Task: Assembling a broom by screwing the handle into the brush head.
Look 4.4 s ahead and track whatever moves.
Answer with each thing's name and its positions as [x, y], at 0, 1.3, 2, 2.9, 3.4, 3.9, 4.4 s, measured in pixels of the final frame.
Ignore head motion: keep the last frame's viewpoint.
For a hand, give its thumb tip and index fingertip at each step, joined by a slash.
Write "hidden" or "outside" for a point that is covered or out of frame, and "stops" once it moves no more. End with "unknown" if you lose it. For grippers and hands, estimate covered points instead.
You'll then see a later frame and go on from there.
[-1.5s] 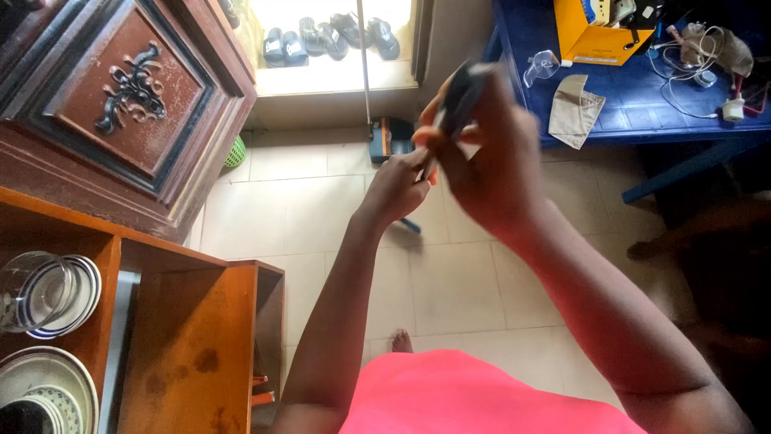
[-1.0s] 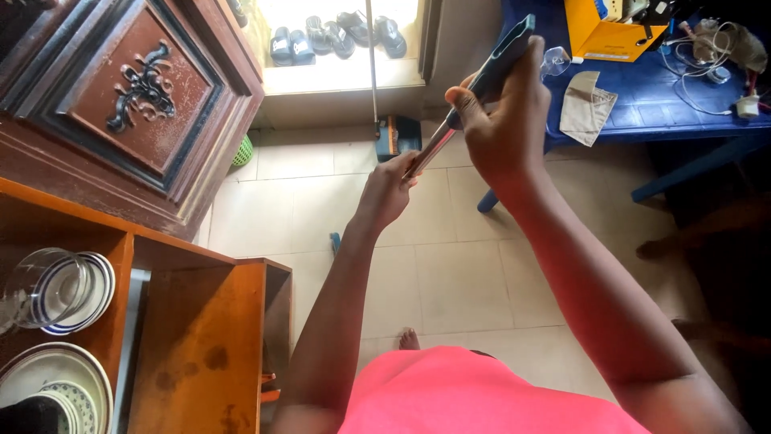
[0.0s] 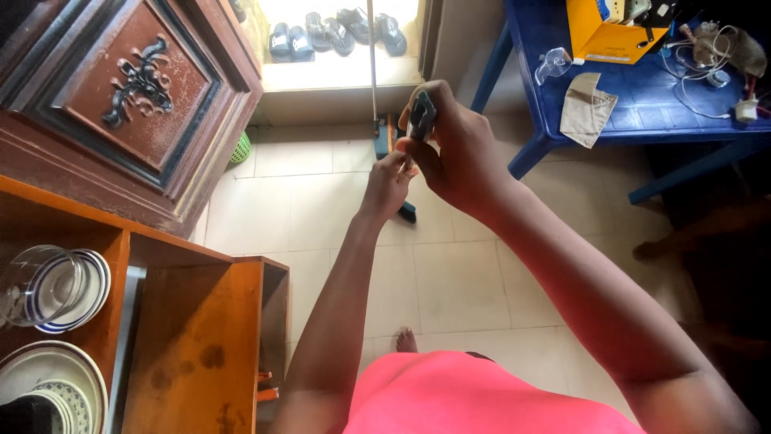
teal broom with metal handle: [412, 147] [469, 180] [586, 191] [560, 187] [566, 198] [585, 224] [567, 313]
left hand: [414, 168]/[414, 162] [460, 199]/[456, 197] [550, 216]/[541, 202] [524, 204]/[521, 196] [521, 206]/[525, 196] [542, 234]/[544, 219] [529, 293]/[536, 280]
right hand: [400, 138]/[417, 110] [483, 179]/[496, 147] [669, 157]/[752, 91] [610, 182]/[657, 152] [623, 203]/[664, 172] [643, 239]/[697, 211] [624, 370]/[693, 368]

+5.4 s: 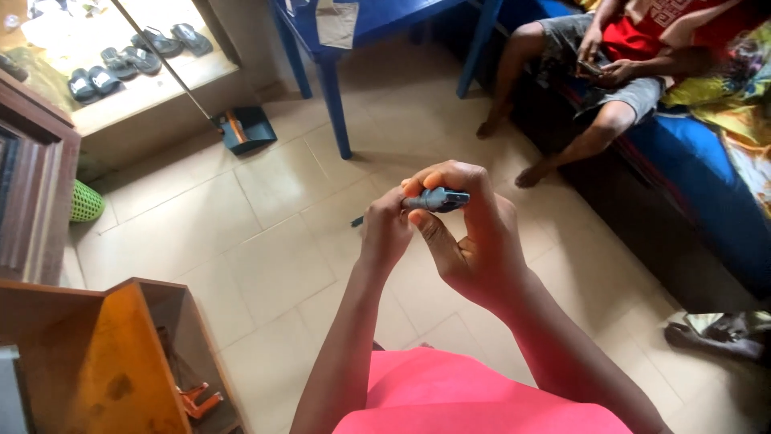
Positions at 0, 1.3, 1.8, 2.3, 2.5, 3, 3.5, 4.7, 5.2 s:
teal broom with metal handle: [412, 204] [473, 260] [430, 234] [407, 214] [408, 217] [385, 221] [366, 207] [365, 234] [348, 234]
left hand: [412, 206]/[415, 195] [473, 263]/[464, 252] [421, 237]/[418, 232] [397, 213]/[396, 210] [398, 214]/[399, 216] [389, 239]/[384, 234] [363, 212]/[364, 211] [367, 246]/[366, 244] [352, 224]/[350, 214]
right hand: [407, 213]/[435, 186] [494, 255]/[516, 224] [450, 247]/[467, 225] [430, 214]/[447, 194] [418, 209]/[446, 176] [371, 190]/[385, 151] [362, 212]/[367, 190] [343, 216]/[345, 181] [340, 252]/[331, 238]

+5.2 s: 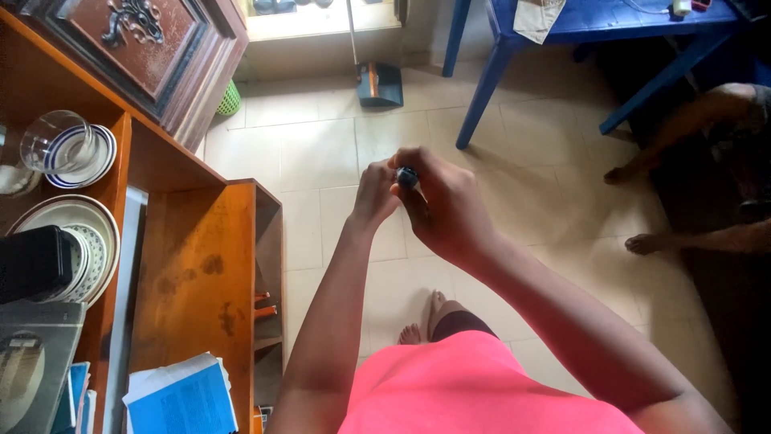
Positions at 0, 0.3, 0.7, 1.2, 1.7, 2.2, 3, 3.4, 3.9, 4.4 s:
teal broom with metal handle: [405, 180] [421, 134] [410, 131] [395, 124] [377, 115] [383, 106] [331, 97] [319, 89] [329, 70] [363, 71]
left hand: [409, 179]/[410, 170] [414, 159]/[417, 156] [407, 168]/[410, 161] [392, 151]/[393, 148] [384, 141]/[384, 144] [388, 134]/[391, 129] [339, 130]/[342, 127] [337, 116]/[336, 111] [352, 102]/[352, 91] [384, 125]/[380, 117]
right hand: [398, 182]/[397, 163] [417, 124]/[436, 73] [420, 56]/[442, 5] [398, 82]/[402, 32] [384, 109]/[380, 69] [380, 49]/[394, 14] [319, 32]/outside [303, 46]/[299, 15] [310, 48]/[289, 9] outside

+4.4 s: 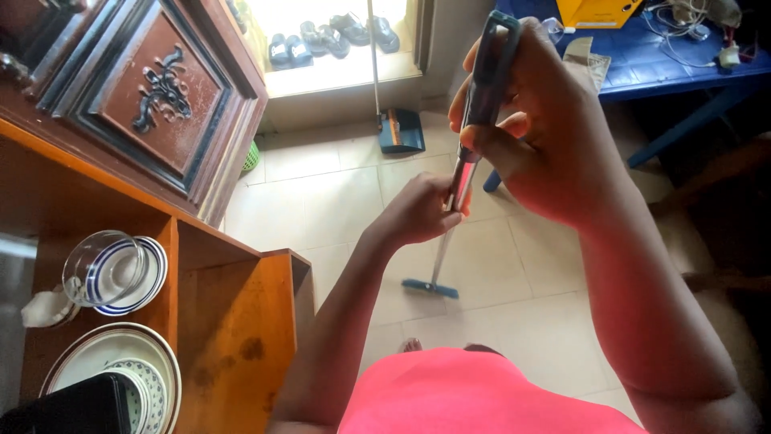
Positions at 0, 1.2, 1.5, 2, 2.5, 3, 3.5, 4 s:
teal broom with metal handle: [461, 181] [483, 157] [530, 143] [536, 136] [522, 132] [519, 130] [513, 123] [513, 113]
left hand: [460, 214]/[457, 207] [476, 169]/[479, 158] [512, 172]/[519, 155] [520, 174]/[520, 164] [505, 158]/[505, 133] [497, 151]/[498, 128] [484, 143]/[493, 133] [486, 148]/[481, 139]
right hand: [468, 133]/[478, 76] [507, 148]/[513, 117] [583, 98]/[599, 57] [562, 79]/[579, 41] [554, 93]/[572, 62] [552, 100]/[569, 70] [552, 95]/[577, 55] [551, 39]/outside

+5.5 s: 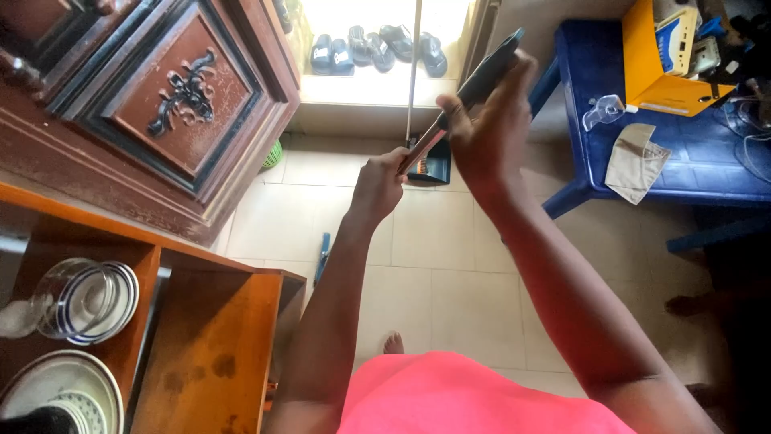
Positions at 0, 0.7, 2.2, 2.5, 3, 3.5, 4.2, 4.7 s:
teal broom with metal handle: [422, 147] [417, 139] [471, 166] [473, 157] [530, 134] [525, 121] [540, 103] [530, 107]
left hand: [403, 173]/[409, 159] [421, 155]/[425, 144] [470, 190]/[481, 164] [473, 176]/[473, 157] [515, 174]/[520, 155] [504, 161]/[512, 144] [523, 132]/[530, 109] [519, 134]/[521, 115]
right hand: [442, 90]/[493, 76] [416, 94]/[439, 73] [479, 129]/[494, 93] [481, 133]/[495, 102] [569, 76]/[600, 9] [557, 58]/[579, 14] [553, 83]/[593, 19] [548, 87]/[556, 57]

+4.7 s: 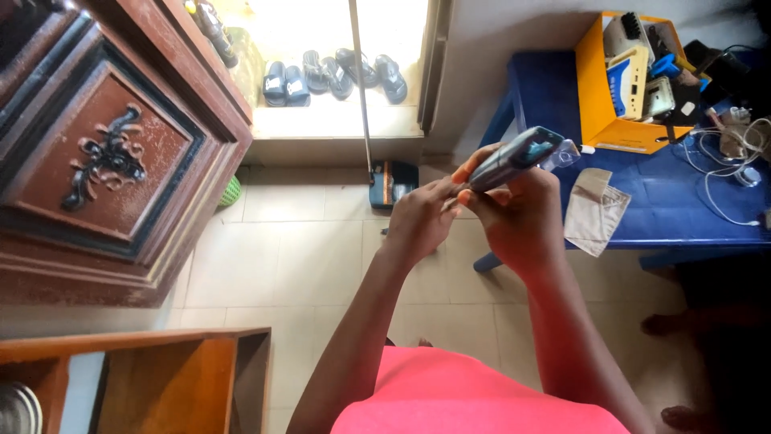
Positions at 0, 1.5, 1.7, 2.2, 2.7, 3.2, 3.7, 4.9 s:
teal broom with metal handle: [458, 195] [439, 139] [448, 116] [461, 70] [446, 67] [457, 77] [474, 114] [456, 203]
teal long-handled dustpan: [392, 183] [392, 183] [392, 183] [392, 183] [392, 183] [393, 185] [382, 193] [367, 279]
left hand: [457, 209]/[458, 189] [401, 164]/[412, 152] [401, 148]/[404, 135] [389, 121]/[386, 108] [375, 86]/[335, 57] [373, 105]/[373, 104] [340, 130]/[338, 124] [323, 231]/[318, 226]
right hand: [464, 192]/[467, 165] [422, 149]/[424, 135] [427, 129]/[431, 116] [437, 90]/[442, 86] [426, 81]/[434, 83] [439, 89]/[446, 88] [456, 129]/[457, 114] [445, 203]/[446, 202]

